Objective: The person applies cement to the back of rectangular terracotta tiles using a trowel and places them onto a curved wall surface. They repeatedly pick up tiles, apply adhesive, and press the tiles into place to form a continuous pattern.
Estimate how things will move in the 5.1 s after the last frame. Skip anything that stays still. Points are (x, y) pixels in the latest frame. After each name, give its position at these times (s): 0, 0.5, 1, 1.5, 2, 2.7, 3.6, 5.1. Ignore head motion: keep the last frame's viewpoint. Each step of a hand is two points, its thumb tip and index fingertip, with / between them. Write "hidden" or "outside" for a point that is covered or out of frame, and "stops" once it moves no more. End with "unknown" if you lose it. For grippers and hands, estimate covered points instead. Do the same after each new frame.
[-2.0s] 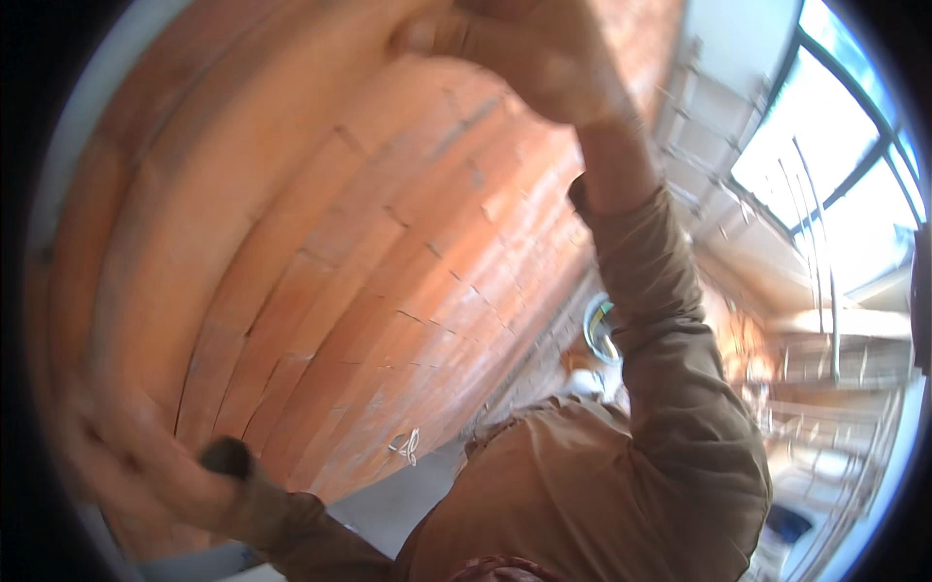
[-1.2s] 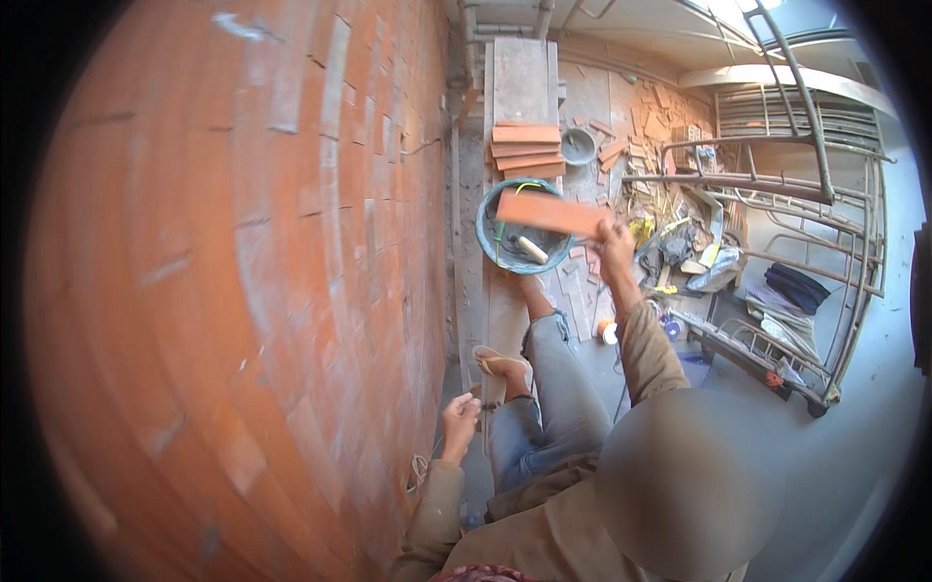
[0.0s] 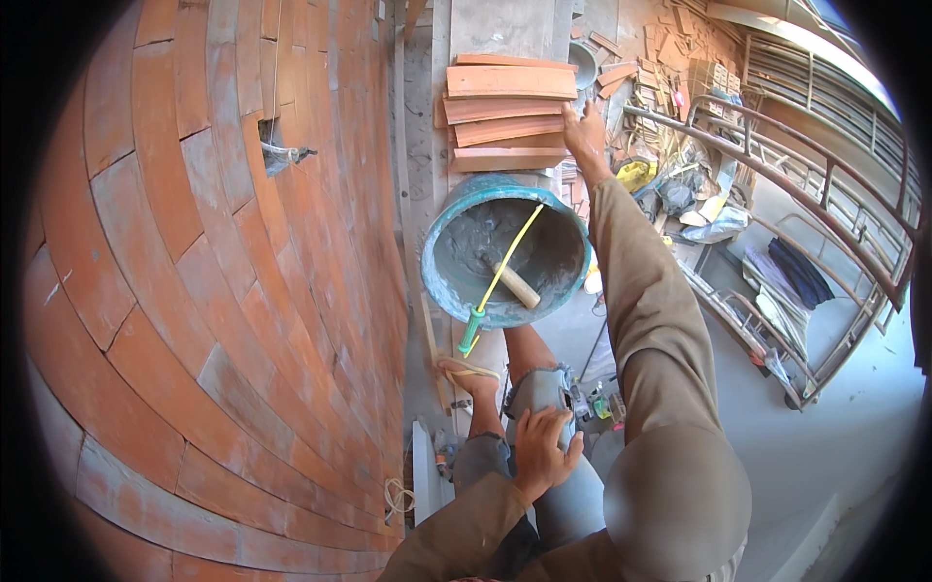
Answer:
rectangular terracotta tile: (511, 81) (520, 80) (513, 160) (498, 164) (498, 164) hidden hidden hidden
rectangular terracotta tile: hidden hidden (513, 101) (501, 101) (505, 123) outside hidden hidden
left hand: (578, 436)/(570, 413) (575, 438)/(569, 416) (574, 435)/(567, 414) (570, 437)/(563, 418) (562, 431)/(551, 407) outside unknown
right hand: (561, 105)/(582, 103) (576, 102)/(576, 99) (568, 161)/(571, 159) (538, 98)/(532, 81) (559, 159)/(566, 121) unknown

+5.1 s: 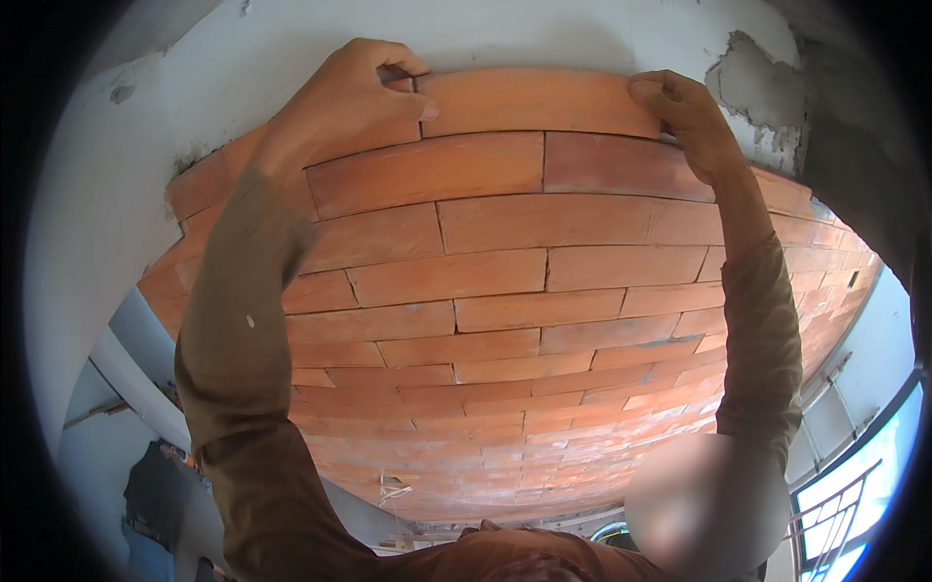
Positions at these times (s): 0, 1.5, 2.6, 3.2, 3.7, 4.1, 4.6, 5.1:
rectangular terracotta tile: (536, 100) (535, 101) (538, 104) (539, 101) (605, 147) (584, 466) (499, 519) (504, 543)
left hand: (430, 104)/(417, 79) (414, 112)/(411, 76) (420, 112)/(412, 76) (427, 111)/(408, 89) (438, 113)/(430, 79) (504, 429)/(524, 473) (487, 514)/(474, 515) (498, 539)/(486, 541)
right hand: (637, 85)/(627, 89) (647, 113)/(645, 111) (658, 90)/(654, 107) (638, 87)/(634, 83) (741, 160)/(743, 136) (646, 472)/(652, 458) (590, 541)/(608, 550) (590, 557)/(595, 560)

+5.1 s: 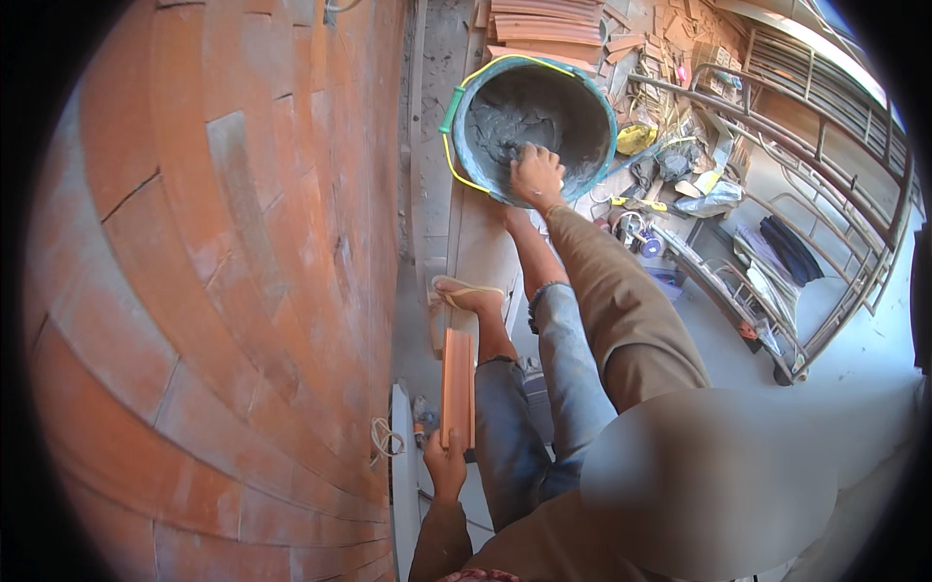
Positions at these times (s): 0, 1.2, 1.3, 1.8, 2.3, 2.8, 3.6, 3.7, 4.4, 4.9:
rectangular terracotta tile: (457, 388) (480, 305) (480, 304) (479, 274) (490, 224) (496, 167) (503, 174) (495, 174) (429, 208) (438, 282)
wooden-handled trowel: (521, 151) (549, 136) (540, 135) (526, 168) (549, 197) (540, 207) (551, 237) (564, 247) (559, 259) (539, 134)
left hand: (455, 431)/(455, 433) (478, 354)/(485, 350) (478, 351)/(484, 348) (483, 329)/(489, 323) (495, 285)/(497, 280) (493, 234)/(491, 227) (495, 222)/(504, 220) (482, 221)/(492, 217) (414, 273)/(421, 251) (428, 340)/(436, 324)
right hand: (518, 161)/(527, 149) (559, 154)/(559, 156) (548, 153)/(549, 156) (533, 179)/(544, 184) (545, 239)/(558, 214) (529, 238)/(553, 217) (539, 250)/(557, 230) (554, 258)/(569, 238) (581, 266)/(582, 279) (545, 154)/(546, 153)

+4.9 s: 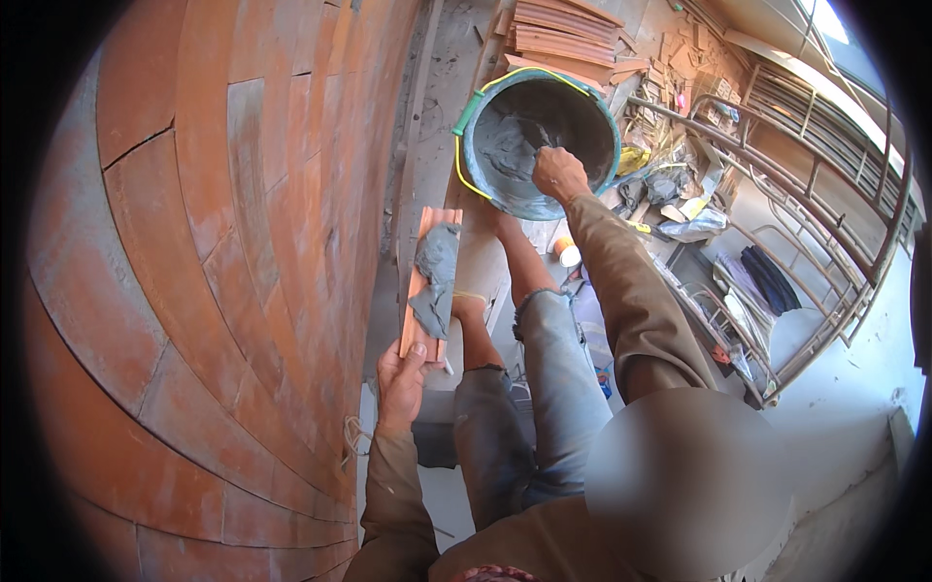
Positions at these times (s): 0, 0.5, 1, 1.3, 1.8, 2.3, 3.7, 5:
rectangular terracotta tile: (431, 285) (425, 277) (452, 213) (504, 164) (487, 117) (460, 173) (435, 157) (470, 200)
wooden-handled trowel: (542, 147) (514, 163) (543, 211) (531, 215) (541, 224) (539, 200) (547, 203) (518, 218)
left hand: (417, 343)/(426, 328) (416, 331)/(425, 319) (442, 270)/(454, 263) (492, 224)/(499, 222) (465, 195)/(465, 183) (446, 223)/(449, 216) (412, 222)/(425, 207) (442, 270)/(453, 258)
right hand: (545, 167)/(546, 166) (516, 175)/(523, 177) (542, 251)/(549, 229) (505, 249)/(537, 227) (527, 257)/(547, 236) (560, 252)/(560, 217) (539, 251)/(550, 227) (515, 251)/(529, 225)

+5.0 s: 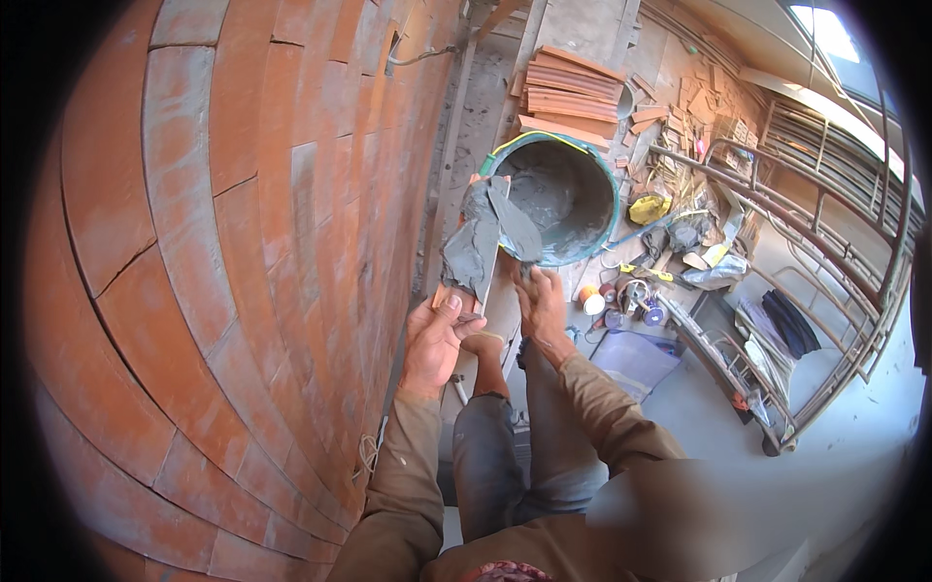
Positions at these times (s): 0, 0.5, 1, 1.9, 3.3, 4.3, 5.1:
rectangular terracotta tile: (475, 244) (444, 299) outside hidden hidden hidden hidden
wooden-handled trowel: (524, 262) (549, 225) hidden hidden hidden hidden hidden
left hand: (450, 298)/(460, 290) (424, 370)/(431, 371) outside unknown
right hand: (521, 290)/(533, 268) (545, 232)/(556, 227) (352, 560)/(298, 506) unknown

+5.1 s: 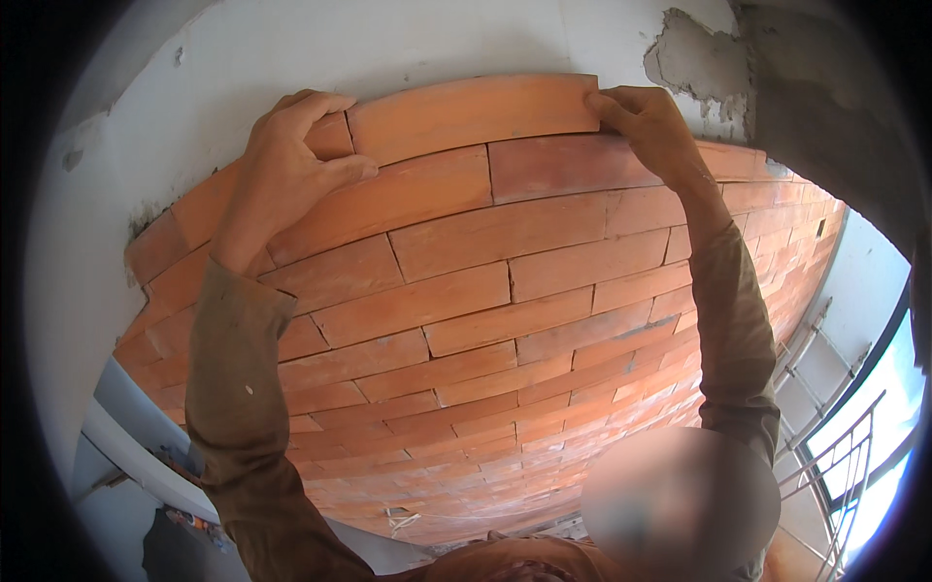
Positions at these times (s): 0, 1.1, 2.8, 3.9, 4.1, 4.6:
left hand: (363, 163)/(347, 103) (365, 158)/(350, 101) (519, 555)/(555, 531) (461, 556)/(506, 511) outside/(371, 575) (327, 579)/(359, 571)
right hand: (590, 98)/(592, 109) (591, 108)/(598, 120) (573, 551)/(584, 548) (556, 503)/(562, 502) (560, 507)/(565, 507) (565, 525)/(569, 526)

